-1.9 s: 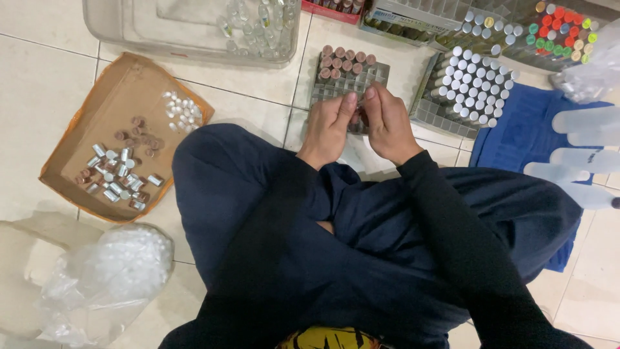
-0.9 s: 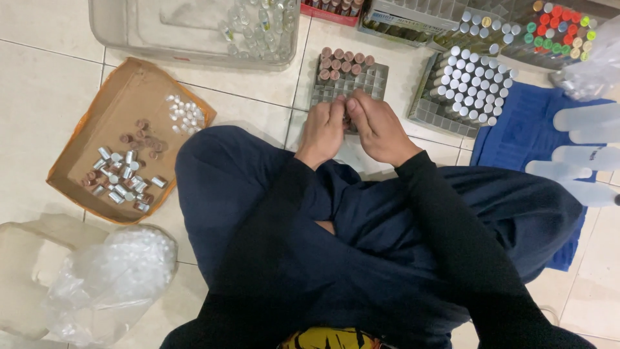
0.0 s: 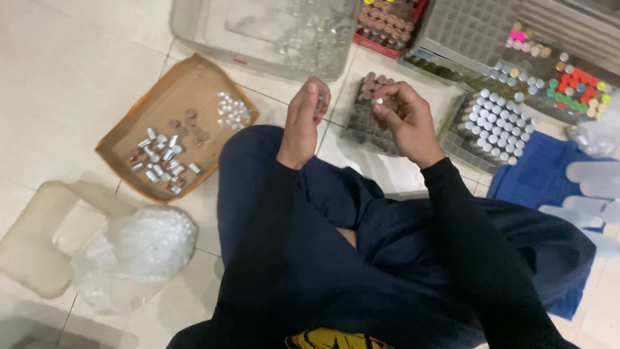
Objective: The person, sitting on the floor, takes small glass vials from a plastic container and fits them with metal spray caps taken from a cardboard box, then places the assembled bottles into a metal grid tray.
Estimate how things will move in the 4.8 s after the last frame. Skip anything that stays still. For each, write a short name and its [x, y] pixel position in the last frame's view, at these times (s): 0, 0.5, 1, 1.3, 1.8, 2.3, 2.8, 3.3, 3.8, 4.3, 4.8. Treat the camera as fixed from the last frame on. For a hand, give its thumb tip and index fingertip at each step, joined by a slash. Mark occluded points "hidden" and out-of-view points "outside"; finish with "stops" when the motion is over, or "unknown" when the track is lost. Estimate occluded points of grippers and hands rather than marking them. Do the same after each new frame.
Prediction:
small clear glass vial: [319, 101] [165, 128] [182, 115] [234, 74] outside hidden hidden hidden hidden hidden hidden
rose-gold metal cap: [408, 97] [408, 97] [408, 97] [408, 97] [408, 97] [408, 97] [408, 97] [408, 97] [399, 102] [403, 112] [402, 110]
left hand: [312, 83]/[330, 106] [161, 130]/[169, 128] [171, 115]/[190, 111] [232, 71]/[232, 65] [230, 50]/[244, 53] [241, 42]/[253, 45] [258, 50]/[267, 52] [325, 72]/[325, 74] [364, 97]/[362, 95] [391, 112]/[395, 107] [389, 109]/[384, 121]
right hand: [375, 107]/[375, 95] [215, 104]/[217, 103] [210, 101]/[194, 95] [229, 87]/[222, 70] outside outside outside [400, 130]/[403, 109] [398, 104]/[399, 96] [405, 108]/[405, 100] [407, 102]/[400, 101]

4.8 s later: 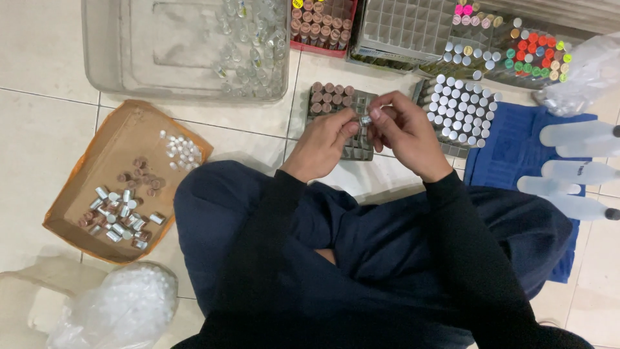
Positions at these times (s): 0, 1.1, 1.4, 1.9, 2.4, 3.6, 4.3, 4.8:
small clear glass vial: [359, 120] [78, 180] [59, 247] [77, 247] [195, 156] [352, 149] [357, 155] [363, 158]
rose-gold metal cap: [373, 116] [171, 154] [122, 181] hidden hidden hidden hidden hidden
white roller plug: hidden [67, 168] [52, 235] [70, 232] [204, 138] [365, 146] [368, 154] [374, 156]
left hand: [358, 122]/[355, 134] [76, 191]/[101, 171] [58, 251]/[72, 236] [72, 250]/[86, 234] [197, 155]/[198, 137] [359, 147]/[364, 144] [358, 146]/[357, 168] [363, 150]/[361, 170]
right hand: [375, 111]/[367, 110] [177, 156]/[166, 146] [130, 174]/[120, 176] [132, 183]/[115, 173] [227, 134]/[205, 129] [369, 148]/[366, 141] [369, 156]/[366, 150] [371, 159]/[369, 152]

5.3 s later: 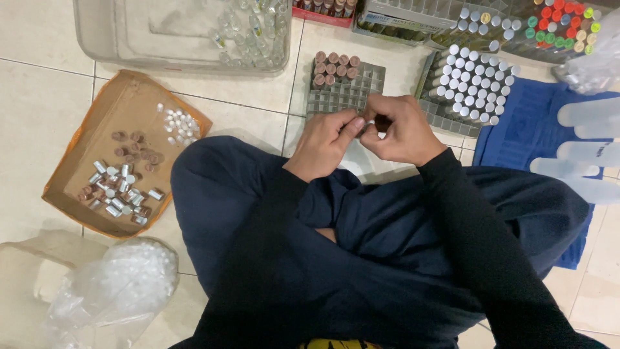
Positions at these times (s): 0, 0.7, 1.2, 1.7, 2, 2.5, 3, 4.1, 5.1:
small clear glass vial: [360, 124] [361, 122] [342, 111] [223, 95] [75, 161] [55, 200] [90, 129] [200, 5] hidden
white roller plug: [371, 122] [382, 113] [391, 105] [243, 114] [171, 118] hidden hidden hidden hidden
rose-gold metal cap: [329, 80] [329, 80] [329, 80] [329, 80] [329, 80] [329, 80] [329, 80] hidden [285, 81]
left hand: [360, 116]/[353, 138] [361, 112]/[360, 136] [343, 106]/[357, 107] [225, 97]/[232, 87] [81, 161]/[72, 151] [61, 198]/[52, 190] [106, 137]/[68, 123] [139, 75]/[126, 66] [166, 76]/[190, 79]
right hand: [371, 122]/[365, 125] [386, 117]/[386, 124] [391, 109]/[390, 99] [336, 102]/[335, 89] [172, 130]/[160, 119] [152, 150]/[143, 149] [91, 150]/[66, 131] [207, 1]/outside [267, 94]/[266, 88]

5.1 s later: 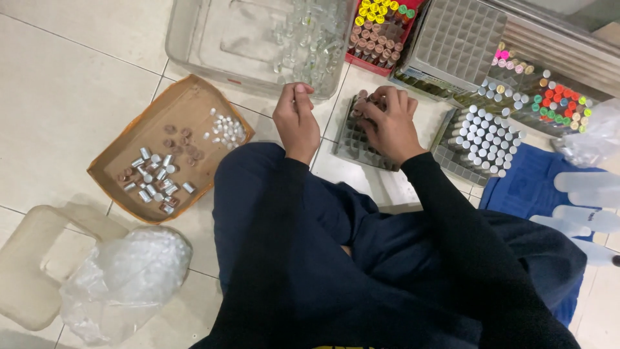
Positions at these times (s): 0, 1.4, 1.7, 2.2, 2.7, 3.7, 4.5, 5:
small clear glass vial: hidden [376, 132] [378, 132] [382, 131] [381, 132] [92, 204] [174, 157] [394, 173]
rose-gold metal cap: [362, 111] [383, 129] [385, 131] [389, 130] [390, 131] [159, 138] hidden hidden
left hand: [295, 87]/[310, 93] [370, 119]/[375, 133] [373, 120]/[376, 135] [373, 119]/[376, 133] [373, 120]/[373, 136] [100, 205]/[90, 204] [176, 160]/[177, 147] [396, 176]/[391, 176]
right hand: [360, 119]/[364, 113] [385, 135]/[389, 129] [389, 129]/[388, 126] [386, 152]/[407, 97] [393, 130]/[393, 122] [142, 153]/[136, 153] [201, 135]/[194, 136] [416, 166]/[395, 173]

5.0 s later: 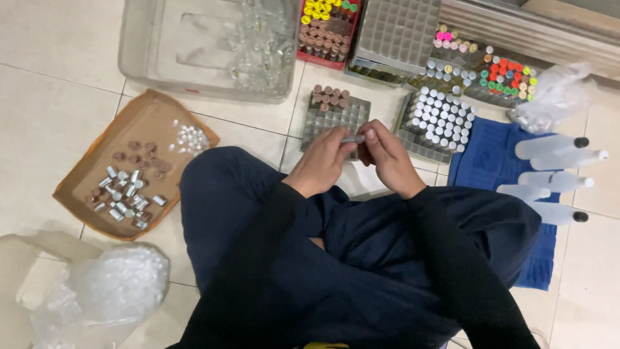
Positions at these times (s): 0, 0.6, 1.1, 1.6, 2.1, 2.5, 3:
left hand: [353, 142]/[349, 144] [352, 138]/[348, 147] [344, 135]/[347, 155] [347, 134]/[345, 159] [346, 133]/[344, 158] [349, 136]/[346, 160] [355, 139]/[352, 161]
right hand: [368, 129]/[352, 140] [358, 131]/[348, 141] [372, 124]/[353, 125] [356, 131]/[345, 143] [369, 132]/[353, 130] [363, 143]/[353, 132] [367, 144]/[358, 138]

